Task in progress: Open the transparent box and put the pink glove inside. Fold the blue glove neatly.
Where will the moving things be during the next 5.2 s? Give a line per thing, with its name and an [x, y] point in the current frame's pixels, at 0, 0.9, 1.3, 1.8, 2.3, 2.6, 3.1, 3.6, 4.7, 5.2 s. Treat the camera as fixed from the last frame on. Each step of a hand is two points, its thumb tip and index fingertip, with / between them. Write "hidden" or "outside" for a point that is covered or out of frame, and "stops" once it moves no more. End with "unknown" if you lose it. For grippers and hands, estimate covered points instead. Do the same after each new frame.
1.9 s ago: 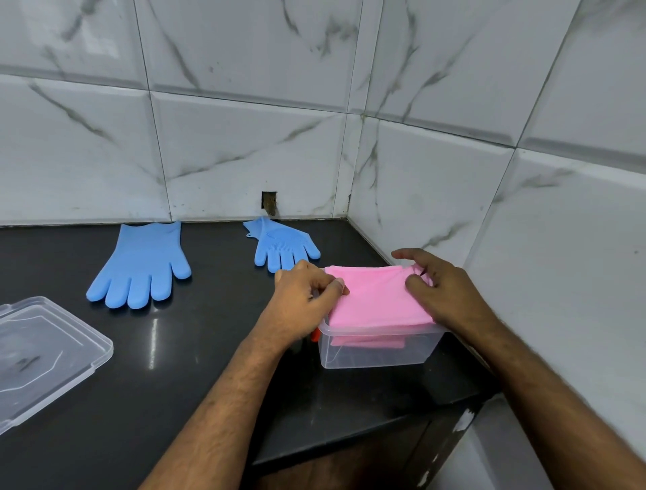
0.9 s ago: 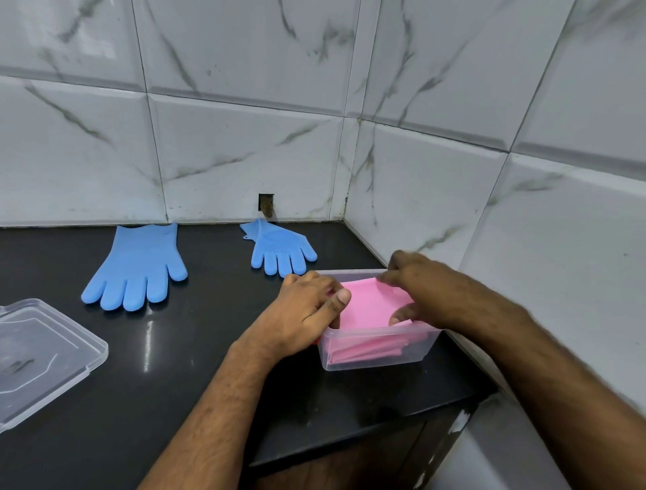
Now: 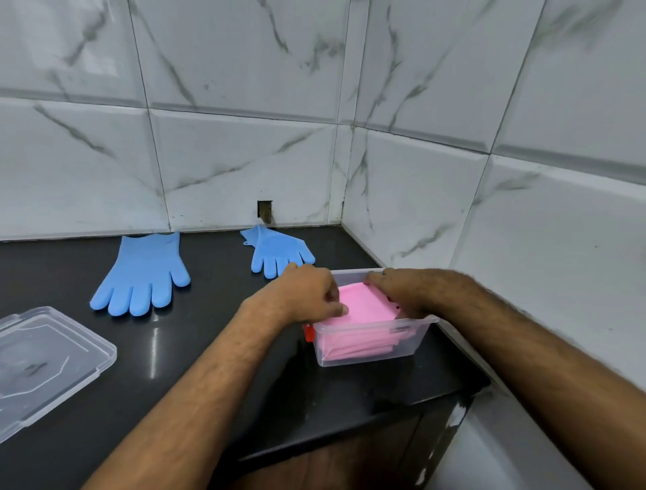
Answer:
blue silicone glove: [278, 251] [278, 251] [278, 251] [278, 251] [278, 251] [278, 251] [278, 251] [256, 248] [167, 283] [191, 312]
left hand: [347, 305]/[334, 305] [319, 312]/[338, 286] [341, 316]/[340, 297] [315, 270]/[303, 257] [206, 309]/[193, 285] [205, 329]/[184, 297] [215, 295]/[204, 274] [194, 250]/[224, 259] [108, 241]/[161, 240] [210, 293]/[215, 289]
right hand: [393, 315]/[366, 279] [387, 313]/[360, 288] [391, 324]/[364, 297] [326, 273]/[327, 255] [220, 296]/[229, 268] [221, 312]/[236, 292] [260, 281]/[281, 260] [232, 251]/[232, 240] [185, 241]/[189, 245] [241, 265]/[240, 257]

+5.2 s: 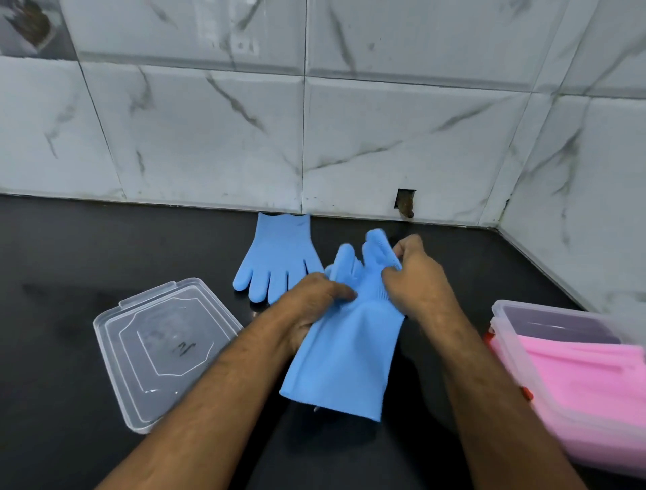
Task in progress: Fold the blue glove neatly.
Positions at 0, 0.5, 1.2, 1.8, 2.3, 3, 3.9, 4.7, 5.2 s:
blue silicone glove: [351, 333] [373, 343] [379, 357] [368, 366] [368, 366] [368, 366] [368, 366] [368, 366] hidden
blue silicone glove: [280, 256] [280, 256] [280, 256] [279, 247] [301, 231] [353, 256] [318, 284] [374, 352] [378, 346]
left hand: [356, 300]/[357, 294] [349, 303]/[340, 283] [339, 305]/[342, 276] [293, 280]/[275, 272] [281, 214]/[289, 232] [311, 230]/[318, 236] [302, 241]/[315, 241] [358, 285]/[363, 287] [343, 297]/[340, 277]
right hand: [394, 271]/[393, 260] [372, 272]/[397, 258] [384, 306]/[375, 285] [335, 290]/[337, 282] [326, 259]/[355, 230] [377, 230]/[377, 226] [417, 211]/[348, 268] [406, 283]/[401, 269] [398, 272]/[402, 261]

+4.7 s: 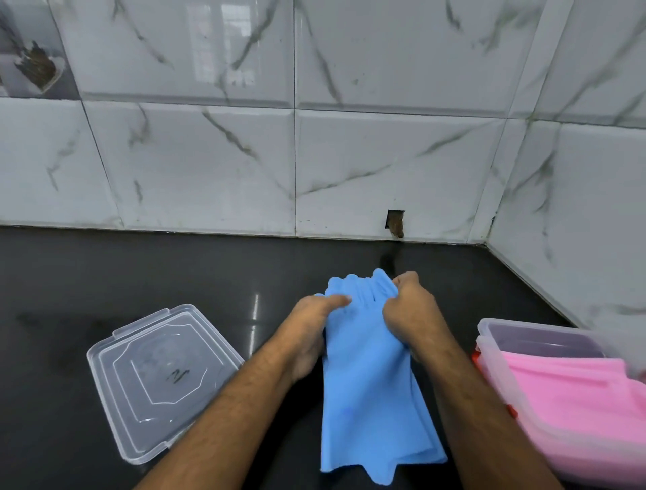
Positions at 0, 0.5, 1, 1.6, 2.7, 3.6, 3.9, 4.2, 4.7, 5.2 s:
blue silicone glove: [424, 414] hidden hidden hidden [345, 351] [332, 341] [328, 331] [317, 324] [321, 308] [333, 282]
blue silicone glove: [367, 374] [371, 367] [371, 368] [370, 373] [344, 349] [330, 340] [326, 331] [315, 323] [320, 307] [333, 282]
left hand: [350, 307]/[355, 308] [336, 319]/[333, 299] [334, 315]/[315, 285] [343, 313]/[328, 292] [311, 290]/[310, 297] [309, 332]/[278, 304] [306, 317]/[294, 318] [308, 321]/[302, 331] [299, 303]/[277, 279] [334, 317]/[334, 296]
right hand: [397, 304]/[392, 290] [388, 292]/[392, 282] [383, 286]/[394, 272] [376, 310]/[386, 285] [363, 279]/[366, 293] [361, 320]/[379, 318] [352, 316]/[343, 316] [354, 338]/[330, 327] [341, 330]/[345, 326] [368, 268]/[378, 292]

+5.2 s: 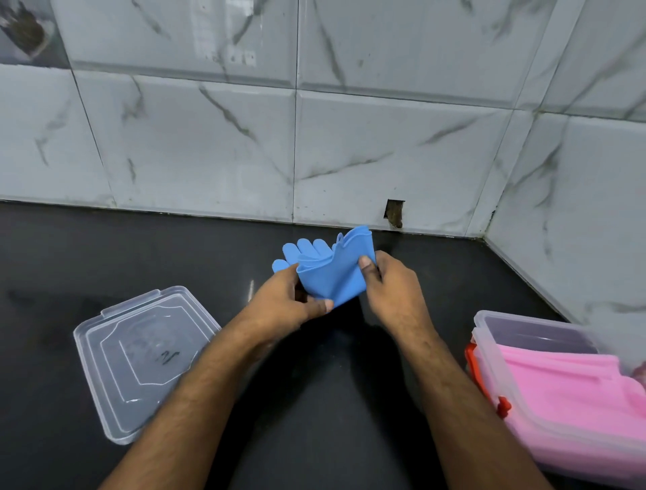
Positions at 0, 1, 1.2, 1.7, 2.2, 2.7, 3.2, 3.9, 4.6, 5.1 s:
blue silicone glove: [329, 269] [338, 303] [337, 293] [338, 305] [340, 315] [335, 319] [335, 319] [329, 320] [329, 318] [330, 314]
blue silicone glove: [329, 269] [338, 303] [337, 293] [338, 305] [340, 315] [335, 319] [335, 319] [329, 320] [329, 318] [330, 314]
left hand: [328, 304]/[329, 282] [315, 290]/[319, 300] [308, 273]/[307, 291] [302, 276]/[298, 295] [319, 271]/[305, 275] [307, 285]/[301, 286] [303, 283]/[297, 286] [305, 279]/[299, 287] [309, 275]/[309, 283] [313, 266]/[314, 274]
right hand: [365, 255]/[374, 281] [360, 272]/[371, 294] [347, 288]/[362, 287] [360, 303]/[358, 300] [363, 312]/[359, 303] [365, 305]/[370, 293] [370, 305]/[378, 285] [337, 280]/[370, 277] [336, 281]/[351, 286] [333, 268]/[337, 275]

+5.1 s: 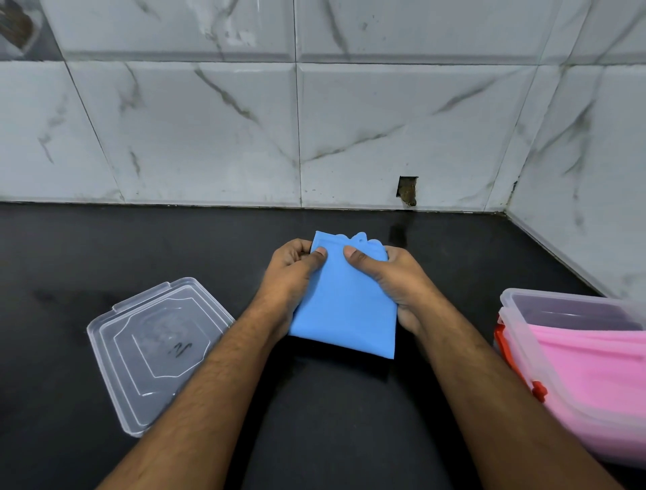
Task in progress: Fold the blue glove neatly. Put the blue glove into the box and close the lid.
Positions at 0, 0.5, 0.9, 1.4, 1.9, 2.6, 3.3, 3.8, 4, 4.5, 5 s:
blue silicone glove: [344, 299] [338, 293] [336, 301] [342, 308] [395, 340] outside outside outside outside outside outside
blue silicone glove: [344, 299] [337, 292] [335, 300] [341, 307] [395, 348] hidden outside outside outside outside outside
left hand: [324, 251]/[325, 259] [338, 233]/[343, 245] [340, 238]/[350, 254] [329, 232]/[336, 266] [321, 239]/[330, 247] [599, 248]/[562, 240] [557, 251]/[545, 257] [640, 370]/[600, 307] [640, 388]/[615, 314] [591, 354]/[630, 330] [584, 341]/[618, 344]
right hand: [344, 251]/[349, 258] [336, 239]/[339, 233] [353, 217]/[337, 239] [337, 253]/[348, 260] [360, 231]/[376, 212] outside outside outside outside outside outside

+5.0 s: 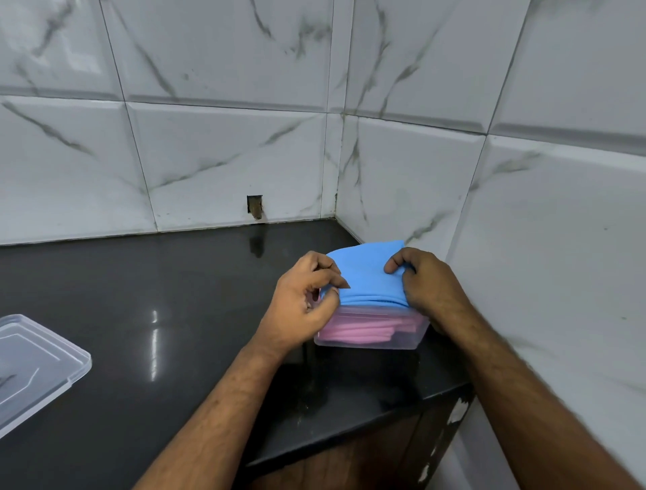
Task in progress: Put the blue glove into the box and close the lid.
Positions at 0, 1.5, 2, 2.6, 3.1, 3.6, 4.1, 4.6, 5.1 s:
blue silicone glove: [368, 280] [371, 286] [376, 294] [375, 299] [365, 297] stops
blue silicone glove: [368, 276] [372, 283] [377, 291] [375, 296] [365, 291] stops
clear plastic box lid: [25, 370] [25, 370] [25, 370] [25, 370] [25, 370] [25, 370] [25, 370] [13, 353] [130, 302]
left hand: [329, 287]/[344, 284] [377, 302]/[362, 261] [371, 307]/[358, 271] [366, 310]/[357, 280] [340, 256]/[333, 231] [207, 274]/[197, 239] [77, 363]/[57, 339] [60, 359]/[58, 358] [4, 345]/[12, 355]
right hand: [413, 267]/[388, 269] [379, 302]/[375, 258] [404, 305]/[377, 261] [406, 303]/[378, 284] [357, 270]/[352, 234] [223, 289]/[221, 243] [91, 366]/[90, 310] [88, 364]/[93, 318] [123, 299]/[177, 268]

